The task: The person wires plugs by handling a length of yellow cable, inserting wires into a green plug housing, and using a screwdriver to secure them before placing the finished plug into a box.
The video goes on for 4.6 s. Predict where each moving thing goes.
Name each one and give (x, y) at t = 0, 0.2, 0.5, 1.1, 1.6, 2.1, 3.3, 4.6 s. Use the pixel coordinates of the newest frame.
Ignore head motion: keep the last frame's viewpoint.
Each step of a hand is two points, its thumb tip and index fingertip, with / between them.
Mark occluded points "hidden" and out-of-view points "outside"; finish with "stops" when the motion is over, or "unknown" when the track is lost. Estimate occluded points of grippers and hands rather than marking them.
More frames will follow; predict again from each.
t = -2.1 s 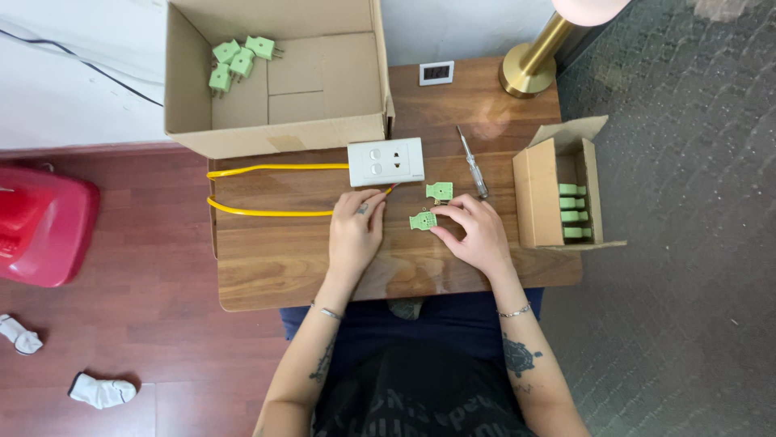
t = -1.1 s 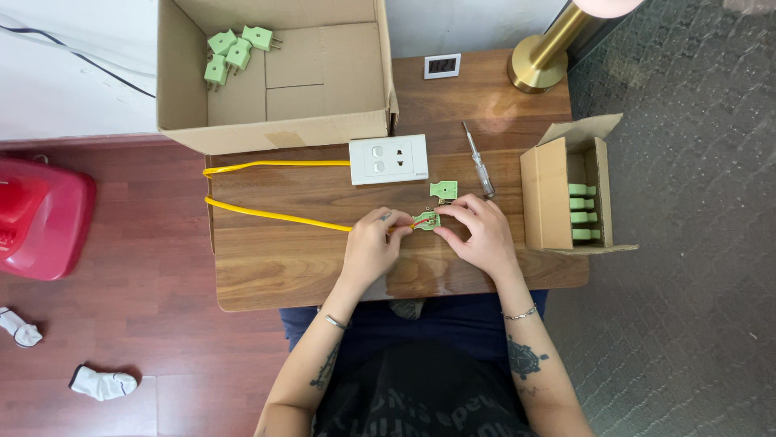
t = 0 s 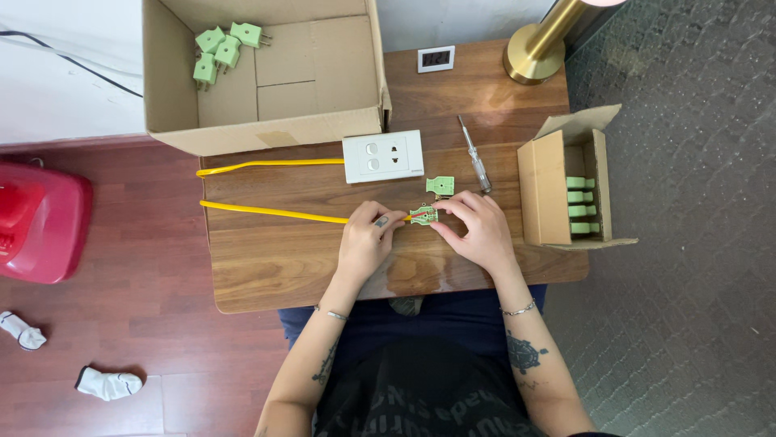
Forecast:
right hand: (432, 222)/(434, 208) (432, 224)/(433, 208) (432, 223)/(433, 207) (448, 206)/(448, 205) (447, 207)/(448, 208) (440, 217)/(439, 220) (454, 202)/(452, 203) (441, 208)/(440, 210)

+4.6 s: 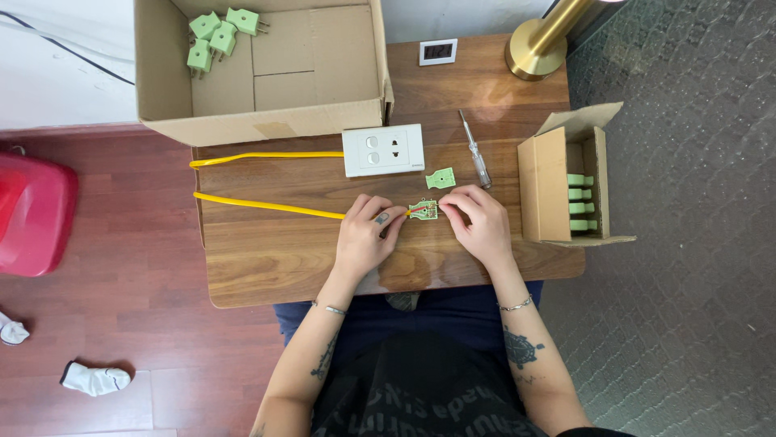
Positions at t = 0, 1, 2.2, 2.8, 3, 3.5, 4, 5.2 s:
green plug cover: (441, 178) (441, 178) (441, 178) (439, 174) (439, 174) (439, 180) (444, 185) (426, 208)
right hand: (442, 203)/(441, 205) (440, 205)/(437, 202) (434, 209)/(435, 205) (446, 191)/(440, 174) (454, 185)/(438, 173) (448, 191)/(444, 179) (455, 182)/(453, 173) (427, 216)/(427, 196)

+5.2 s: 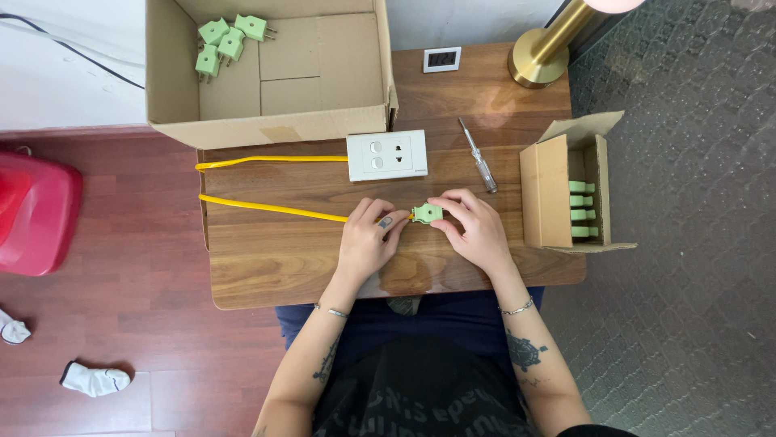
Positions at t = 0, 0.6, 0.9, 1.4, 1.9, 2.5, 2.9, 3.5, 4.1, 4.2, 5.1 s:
left hand: (404, 217)/(405, 217) (404, 216)/(406, 217) (404, 218)/(406, 217) (420, 228)/(420, 215) (421, 226)/(421, 223) (416, 228)/(419, 231) (419, 230)/(418, 231) (409, 205)/(409, 217) (402, 207)/(402, 204) stops
right hand: (430, 221)/(430, 200) (429, 223)/(428, 203) (428, 224)/(428, 205) (428, 230)/(428, 215) (433, 224)/(436, 218) (431, 229)/(434, 219) (432, 227)/(432, 211) stops

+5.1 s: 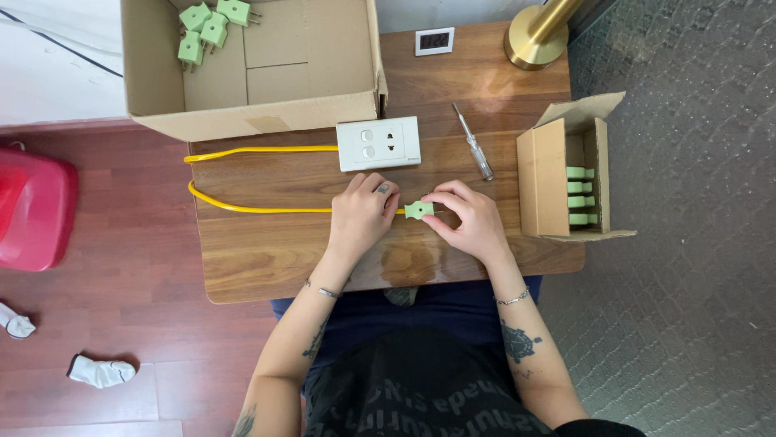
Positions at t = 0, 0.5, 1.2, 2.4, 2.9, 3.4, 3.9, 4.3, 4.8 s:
left hand: (393, 196)/(392, 196) (391, 197)/(392, 196) (415, 216)/(415, 213) (411, 221)/(410, 218) (414, 218)/(411, 217) (412, 221)/(410, 219) (407, 219)/(415, 216) (407, 222)/(417, 217) (416, 224)/(418, 217)

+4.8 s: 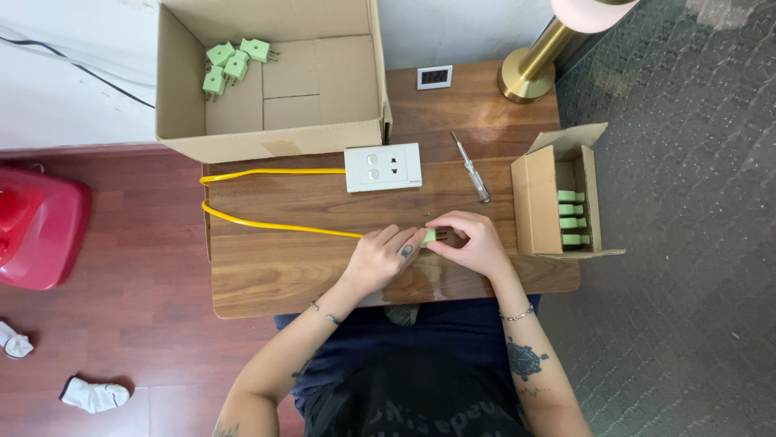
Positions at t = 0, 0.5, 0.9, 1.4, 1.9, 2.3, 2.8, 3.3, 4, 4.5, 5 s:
green plug housing base: (428, 235) (415, 208) stops
green plug cover: (428, 235) (415, 208) stops
left hand: (418, 242)/(420, 236) (410, 222)/(410, 210) (409, 220)/(410, 209) (413, 222)/(411, 213) (417, 225)/(416, 217) (417, 225)/(416, 216) (419, 226)/(418, 218) (418, 226)/(417, 218) (411, 218)/(414, 211) stops
right hand: (427, 243)/(429, 228) (434, 216)/(431, 210) (430, 214)/(429, 212) (433, 208)/(433, 211) (425, 218)/(426, 219) (426, 216)/(427, 217) (424, 216)/(431, 217) (429, 214)/(431, 214) (480, 407)/(468, 433) unknown

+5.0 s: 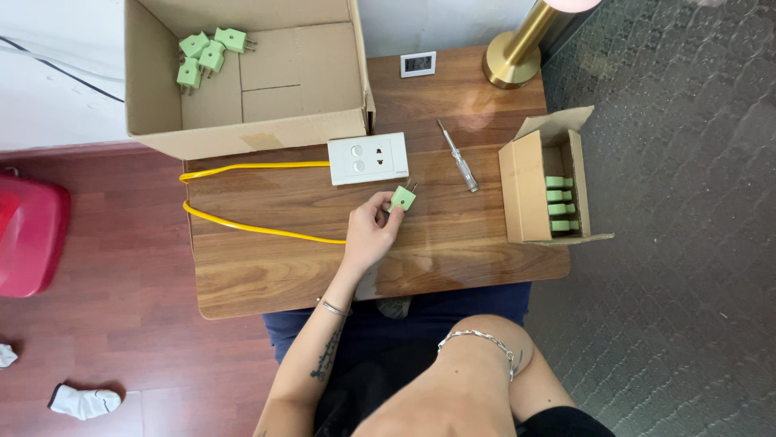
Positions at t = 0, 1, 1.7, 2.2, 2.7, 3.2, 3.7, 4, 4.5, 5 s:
clear-handled screwdriver: (458, 157) (458, 157) (441, 231) (435, 226) stops

